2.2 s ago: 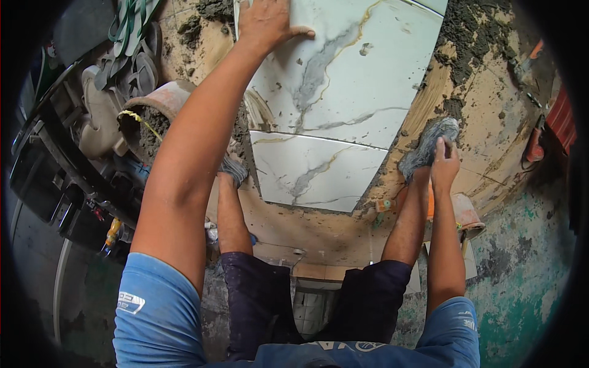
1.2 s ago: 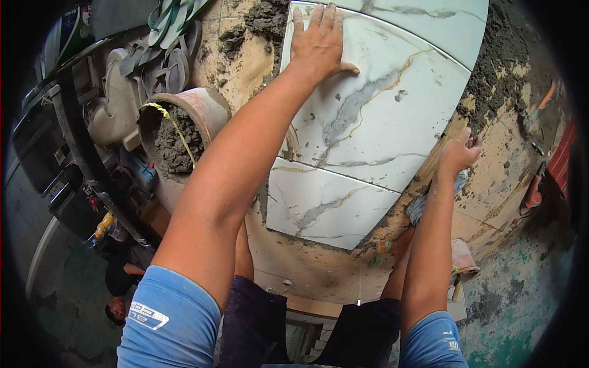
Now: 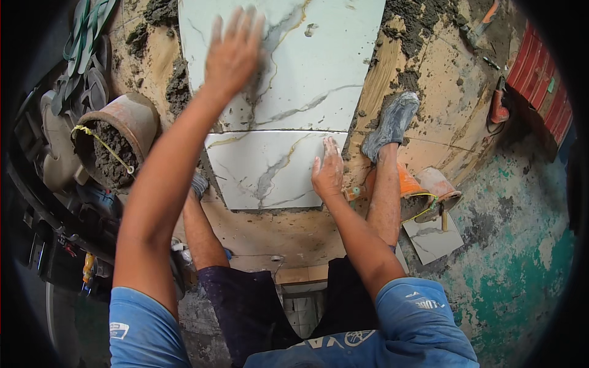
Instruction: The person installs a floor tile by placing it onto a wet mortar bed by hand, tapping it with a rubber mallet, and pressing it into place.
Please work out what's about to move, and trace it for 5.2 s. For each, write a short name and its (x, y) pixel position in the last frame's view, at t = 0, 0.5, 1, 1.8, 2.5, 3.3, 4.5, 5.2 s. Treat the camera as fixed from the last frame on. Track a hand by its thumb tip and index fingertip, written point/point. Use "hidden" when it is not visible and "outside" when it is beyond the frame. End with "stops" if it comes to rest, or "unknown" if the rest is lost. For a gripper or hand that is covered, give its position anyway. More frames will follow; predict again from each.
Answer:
rubber mallet with green handle and amber head: (353, 193) (353, 193) (353, 193) (353, 193) (360, 189) (352, 201) (338, 183) (350, 188)
left hand: (263, 50)/(259, 14) (271, 162)/(273, 135) (256, 204)/(247, 183) (164, 262)/(161, 246) (252, 190)/(263, 172) (264, 193)/(268, 171) (296, 156)/(301, 116) (300, 176)/(299, 162)
right hand: (321, 156)/(333, 138) (329, 149)/(342, 130) (370, 110)/(384, 100) (364, 318)/(381, 309) (340, 204)/(352, 200) (338, 215)/(345, 209) (322, 205)/(327, 195) (332, 207)/(339, 197)

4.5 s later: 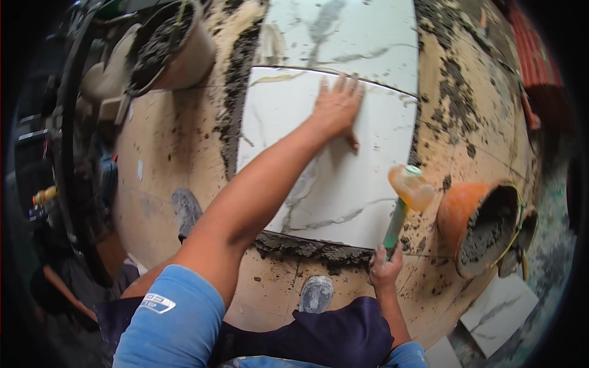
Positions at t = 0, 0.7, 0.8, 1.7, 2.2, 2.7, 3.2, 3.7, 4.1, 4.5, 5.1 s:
rubber mallet with green handle and amber head: (403, 206) (421, 208) (423, 204) (378, 238) (356, 231) (365, 229) (378, 238) (368, 228) (389, 222) (374, 209) (369, 193)
left hand: (351, 148)/(359, 81) (353, 186)/(356, 142) (335, 215)/(333, 170) (302, 233)/(289, 214) (302, 244)/(286, 222) (301, 243)/(286, 221) (305, 243)/(288, 220) (303, 245)/(286, 222) (318, 219)/(307, 192) (316, 198)/(302, 137) (312, 196)/(299, 135)
right hand: (379, 246)/(386, 236) (396, 247)/(404, 236) (398, 245)/(406, 234) (363, 265)/(373, 250) (349, 268)/(362, 255) (350, 270)/(365, 258) (351, 273)/(365, 261) (358, 263)/(375, 252) (365, 262)/(379, 251) (357, 251)/(373, 240) (351, 240)/(366, 226)

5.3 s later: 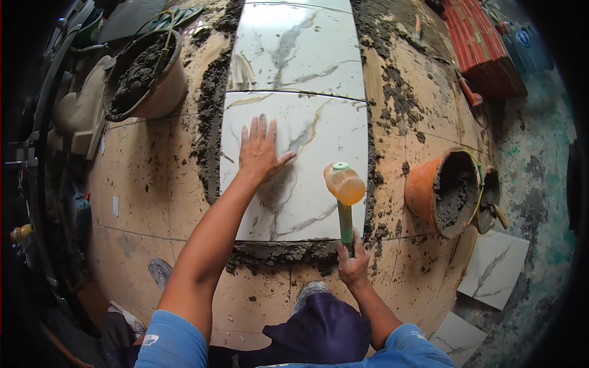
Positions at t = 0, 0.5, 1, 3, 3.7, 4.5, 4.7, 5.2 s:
rubber mallet with green handle and amber head: (345, 201) (332, 209) (337, 238) (343, 234) (326, 255) (325, 242) (306, 215) (340, 254)
left hand: (295, 157)/(272, 121) (297, 128)/(268, 91) (293, 125)/(264, 87) (290, 153)/(296, 105) (300, 153)/(301, 104) (302, 154)/(304, 102) (294, 150)/(296, 99) (290, 204)/(313, 178)
right hand: (340, 246)/(351, 229) (330, 248)/(339, 232) (343, 267)/(350, 248) (342, 274)/(351, 273) (281, 266)/(286, 274) (277, 258)/(285, 266) (268, 247)/(278, 256) (287, 264)/(292, 271)

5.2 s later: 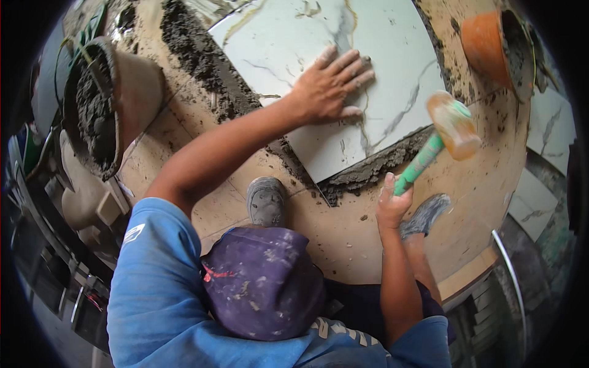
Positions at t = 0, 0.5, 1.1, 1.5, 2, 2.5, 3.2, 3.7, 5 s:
rubber mallet with green handle and amber head: (435, 144) (406, 139) (394, 125) (439, 122) (447, 135) (430, 157) (455, 165) (459, 153) (459, 153)
left hand: (363, 111)/(373, 70) (350, 106)/(360, 68) (316, 136)/(352, 81) (344, 105)/(340, 54) (341, 104)/(333, 51) (379, 23)/outside (380, 26)/outside (342, 29)/outside (337, 18)/outside
right hand: (387, 175)/(392, 178) (372, 180)/(382, 184) (381, 168)/(396, 168) (403, 160)/(417, 161) (418, 155)/(406, 151) (404, 174)/(385, 167) (449, 174)/(436, 170) (444, 127)/(460, 124) (394, 57)/(425, 49)

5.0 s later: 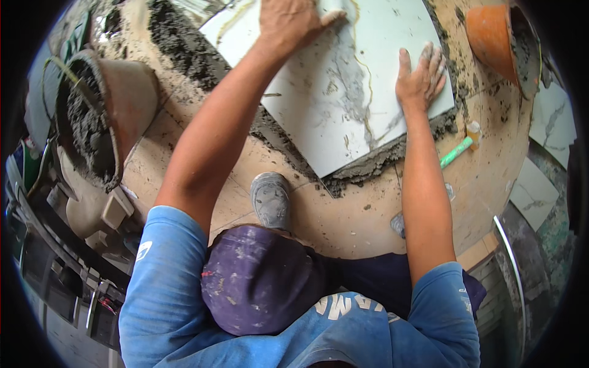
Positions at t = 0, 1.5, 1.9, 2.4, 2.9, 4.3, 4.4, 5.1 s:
rubber mallet with green handle and amber head: (462, 146) (462, 146) (459, 163) (429, 116) (397, 82) (393, 153) (401, 153) (429, 164)
left hand: (341, 11)/outside (334, 34)/outside (345, 36)/outside (328, 30)/outside (334, 35)/outside (327, 25)/outside (329, 24)/outside (300, 188)/(295, 170)
right hand: (400, 51)/(432, 43) (421, 76)/(450, 74) (441, 168)/(451, 175) (405, 147)/(409, 149) (388, 118)/(398, 121) (382, 174)/(396, 173) (386, 173)/(401, 173) (404, 180)/(415, 182)

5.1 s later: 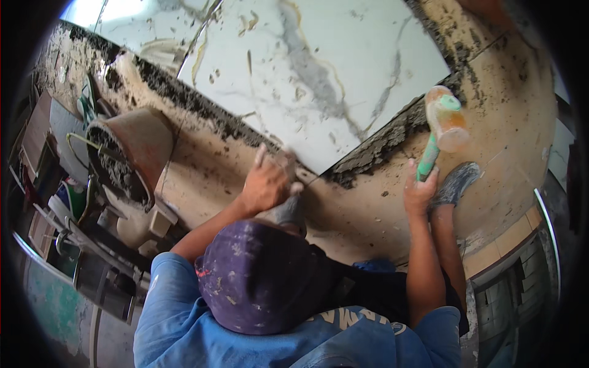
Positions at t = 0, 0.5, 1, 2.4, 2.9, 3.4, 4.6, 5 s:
rubber mallet with green handle and amber head: (438, 138) (431, 115) (354, 102) (467, 132) (474, 125) (465, 136) (465, 136) hidden
left hand: (299, 187)/(291, 170) (261, 115)/(243, 94) (267, 106)/(245, 86) outside (356, 27)/outside (501, 303)/(493, 303) (493, 331)/(489, 322) unknown
right hand: (409, 161)/(424, 162) (411, 153)/(421, 150) (357, 144)/(369, 130) (443, 153)/(441, 157) (458, 134)/(458, 136) (551, 145)/(543, 129) unknown

